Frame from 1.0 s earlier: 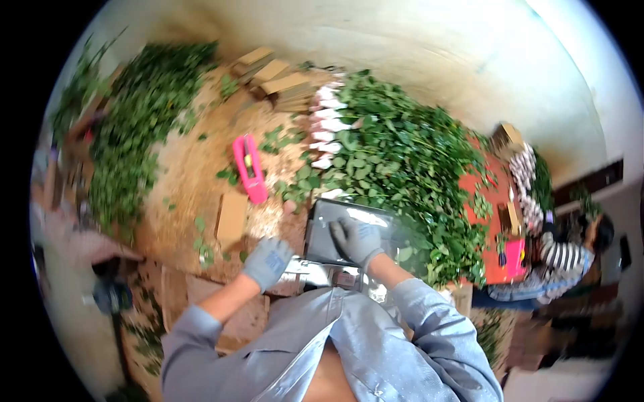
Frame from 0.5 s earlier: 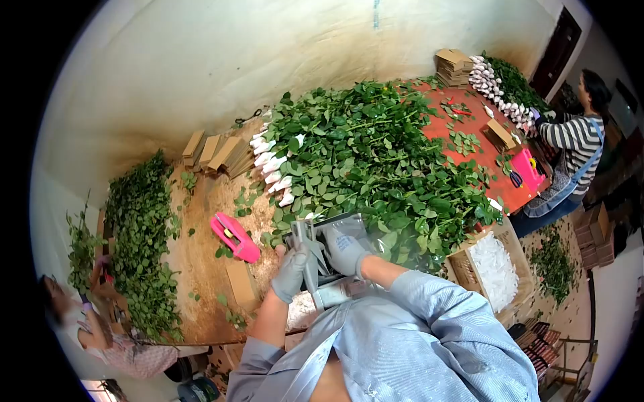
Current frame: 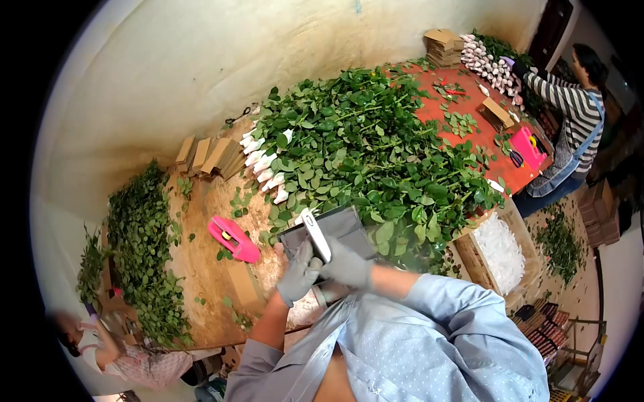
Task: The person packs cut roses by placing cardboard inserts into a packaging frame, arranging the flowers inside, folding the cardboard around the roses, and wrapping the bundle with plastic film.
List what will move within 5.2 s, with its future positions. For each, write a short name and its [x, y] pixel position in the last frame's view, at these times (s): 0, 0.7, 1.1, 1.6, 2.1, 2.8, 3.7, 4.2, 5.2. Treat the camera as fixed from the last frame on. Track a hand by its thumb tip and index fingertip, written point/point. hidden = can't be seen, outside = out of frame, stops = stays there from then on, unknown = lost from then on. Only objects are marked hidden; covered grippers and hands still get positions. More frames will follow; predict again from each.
silver plier stapler: [316, 237] [375, 225] [364, 226] [385, 218] [265, 297] [250, 323] [241, 327] stops
left hand: [322, 261]/[316, 237] [329, 280]/[325, 243] [324, 279]/[325, 245] [324, 279]/[325, 245] [265, 292]/[275, 286] [253, 326]/[247, 323] [273, 347]/[262, 346] [299, 347]/[289, 341] [238, 296]/[243, 291]
right hand: [316, 269]/[315, 243] [398, 236]/[401, 226] [387, 237]/[385, 226] [405, 232]/[408, 218] [340, 250]/[320, 233] [236, 242]/[239, 239] [240, 264]/[244, 269] [326, 242]/[345, 241] [226, 252]/[231, 250]

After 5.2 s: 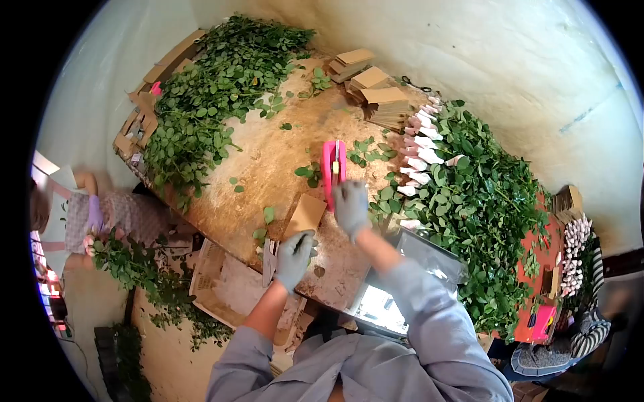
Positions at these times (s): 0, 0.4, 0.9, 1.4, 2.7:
clear plastic wrapping film: [435, 261] [435, 261] [450, 288] [454, 293] [421, 279]
left hand: [309, 238]/[313, 235] [343, 201]/[340, 210] [452, 214]/[444, 218] [444, 256]/[437, 249] [416, 305]/[452, 274]
right hand: [336, 189]/[338, 190] [348, 291]/[342, 298] [496, 295]/[485, 306] [487, 311]/[474, 322] [411, 314]/[410, 311]

